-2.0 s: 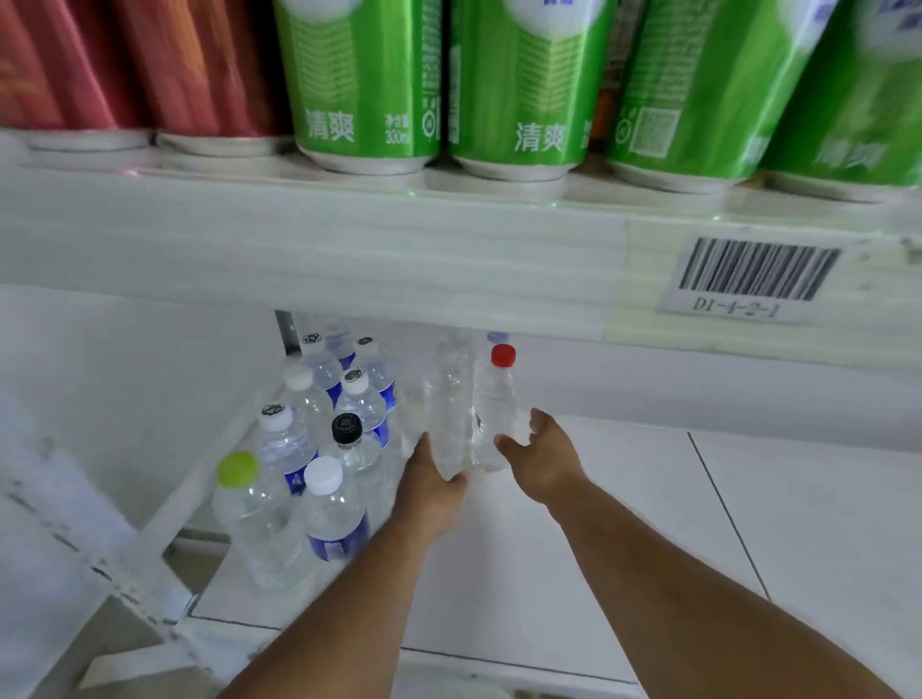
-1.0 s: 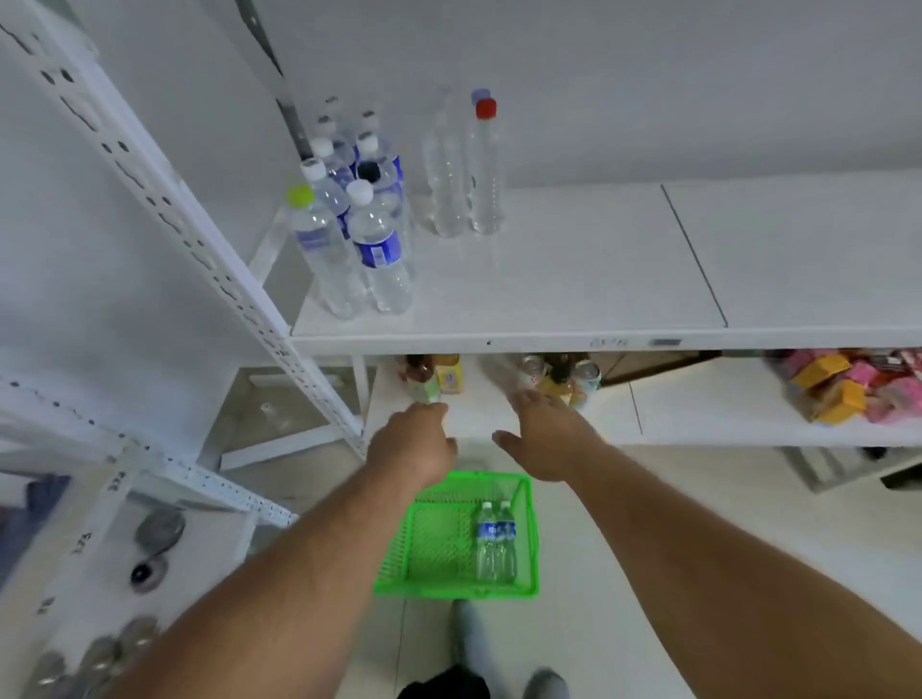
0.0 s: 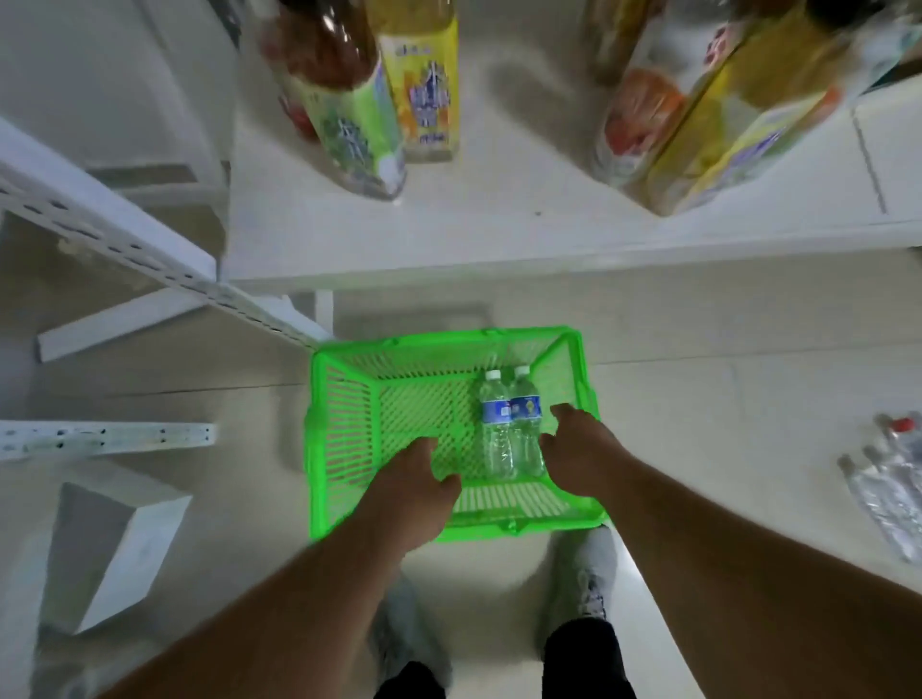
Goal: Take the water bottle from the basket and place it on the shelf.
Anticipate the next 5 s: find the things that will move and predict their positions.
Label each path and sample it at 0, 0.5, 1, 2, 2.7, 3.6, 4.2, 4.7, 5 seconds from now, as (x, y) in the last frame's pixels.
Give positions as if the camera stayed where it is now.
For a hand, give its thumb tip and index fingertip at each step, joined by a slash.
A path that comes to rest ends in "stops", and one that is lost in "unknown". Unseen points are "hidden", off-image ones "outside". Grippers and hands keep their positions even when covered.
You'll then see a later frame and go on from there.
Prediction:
blue-label water bottle with yellow emblem: (497, 424) (497, 424) (465, 425) (391, 511) hidden hidden hidden hidden hidden
blue-label water bottle with marked cap: (526, 419) (526, 419) (497, 424) (589, 447) hidden hidden hidden hidden hidden
left hand: (459, 477)/(432, 444) (482, 445)/(461, 429) (482, 438)/(451, 437) (445, 615)/(393, 519) unknown
right hand: (548, 435)/(553, 415) (520, 425)/(527, 410) (481, 403)/(501, 411) (555, 434)/(588, 396) unknown

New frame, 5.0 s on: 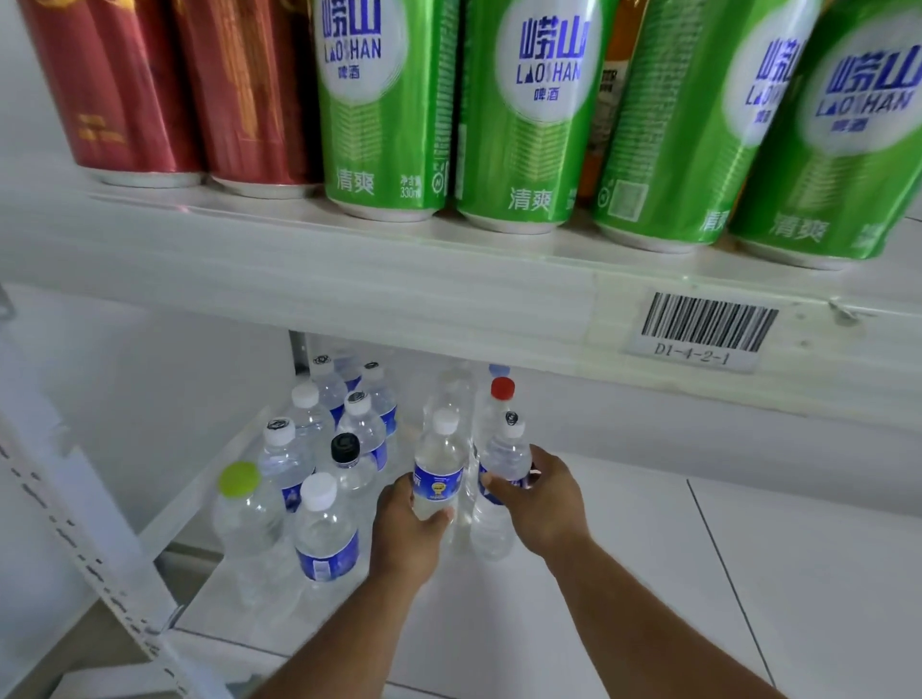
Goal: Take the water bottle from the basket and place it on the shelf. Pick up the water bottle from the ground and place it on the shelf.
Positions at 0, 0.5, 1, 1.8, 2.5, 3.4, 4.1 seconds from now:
left hand: (449, 509)/(425, 476) (448, 497)/(426, 463) (450, 515)/(413, 469) outside outside outside outside
right hand: (486, 484)/(497, 470) (482, 472)/(492, 455) (487, 494)/(511, 470) outside unknown

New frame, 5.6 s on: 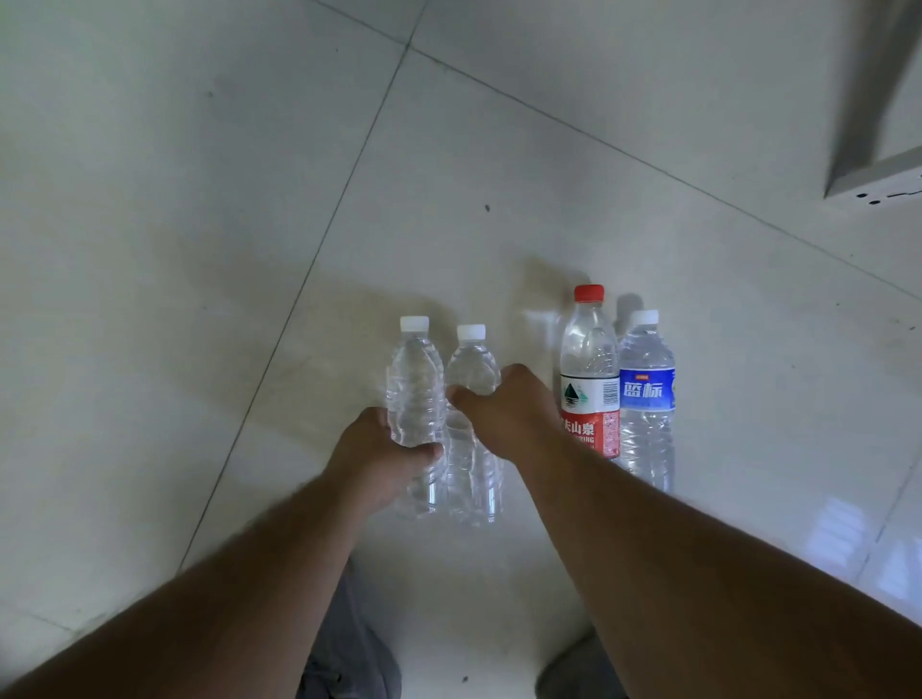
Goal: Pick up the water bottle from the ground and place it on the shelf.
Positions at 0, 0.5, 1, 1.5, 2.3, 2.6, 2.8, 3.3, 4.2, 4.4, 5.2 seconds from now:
clear unlabeled bottle with white cap: (416, 411) (400, 420) hidden hidden hidden hidden hidden hidden hidden hidden hidden
left hand: (443, 443)/(394, 417) (432, 465)/(404, 467) unknown
right hand: (451, 385)/(493, 381) (466, 369)/(495, 373) unknown

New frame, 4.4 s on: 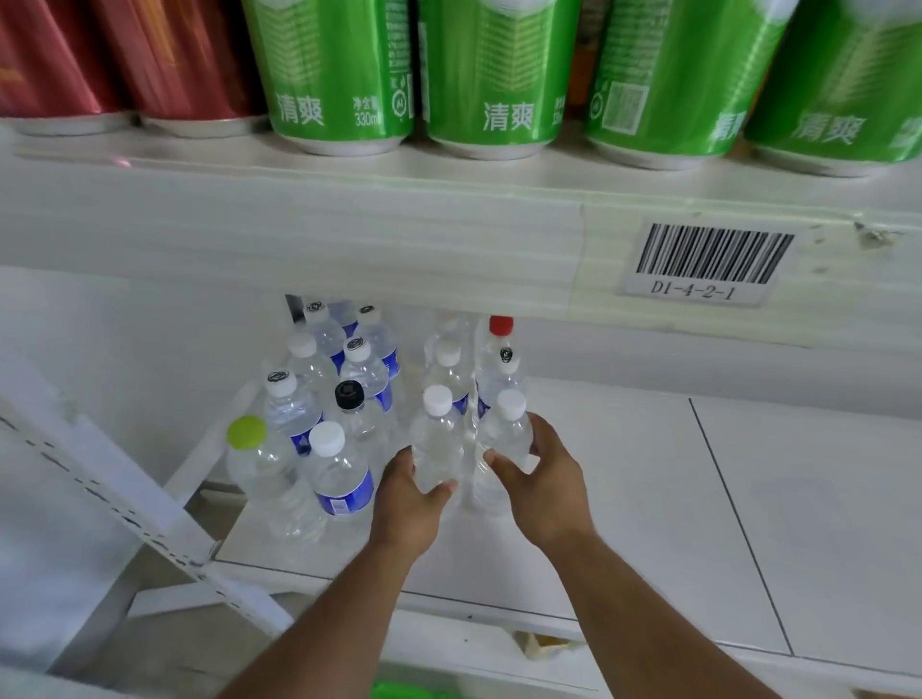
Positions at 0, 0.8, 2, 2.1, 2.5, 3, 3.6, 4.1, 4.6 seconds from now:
left hand: (458, 484)/(429, 450) (461, 487)/(427, 450) outside outside outside outside outside outside outside
right hand: (492, 453)/(510, 417) (498, 467)/(513, 424) outside outside outside outside outside outside outside

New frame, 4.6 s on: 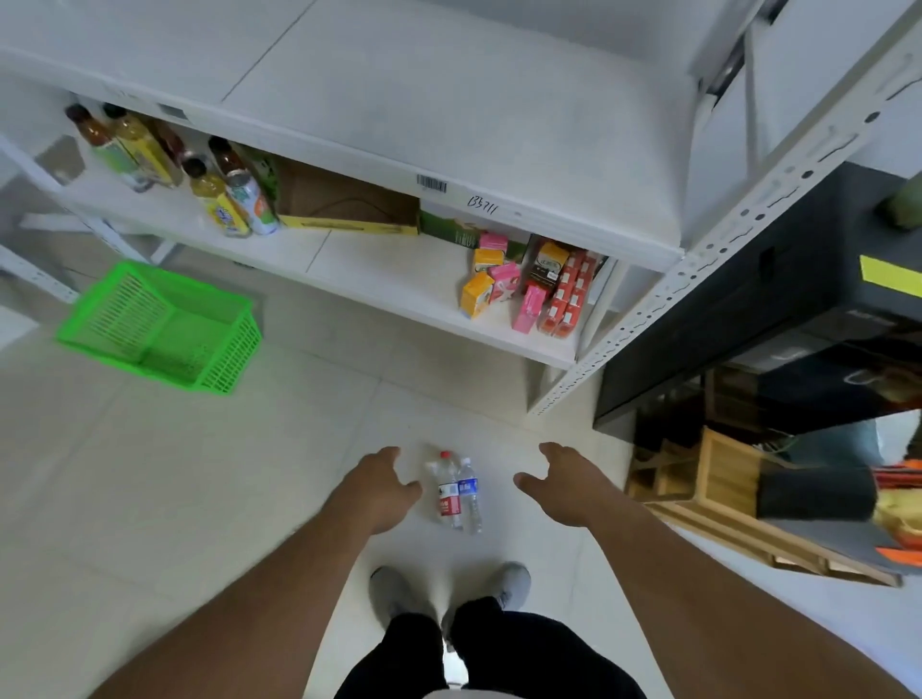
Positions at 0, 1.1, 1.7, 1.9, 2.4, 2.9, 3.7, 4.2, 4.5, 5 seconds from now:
red-label water bottle with red cap: (448, 491) (447, 484) (448, 487) (448, 488) (427, 459) (286, 356) outside outside outside outside
blue-label water bottle with white cap: (470, 494) (470, 494) (476, 491) (476, 493) (461, 449) (350, 321) outside outside outside outside
left hand: (421, 480)/(394, 443) (457, 501)/(440, 498) (464, 503)/(451, 505) (461, 506)/(452, 505) (442, 480)/(433, 474) (325, 405)/(308, 382) outside outside outside outside
right hand: (515, 469)/(544, 439) (461, 473)/(481, 470) (466, 469)/(473, 479) (465, 473)/(476, 478) (455, 432)/(469, 439) (335, 293)/(349, 289) outside outside outside outside

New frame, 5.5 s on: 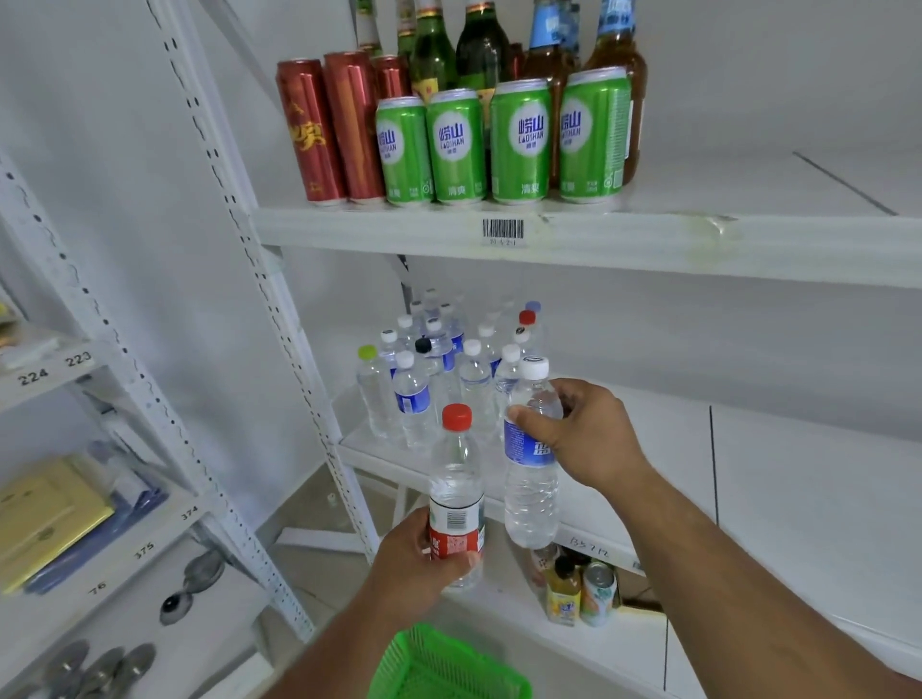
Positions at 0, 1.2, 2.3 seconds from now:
red-label water bottle with red cap: (457, 497) (443, 421) (468, 414)
blue-label water bottle with white cap: (532, 453) (469, 415) (479, 402)
left hand: (473, 566)/(462, 523) (441, 466)/(438, 433) (475, 447)/(468, 417)
right hand: (512, 409)/(525, 398) (463, 389)/(480, 380) (472, 395)/(489, 372)

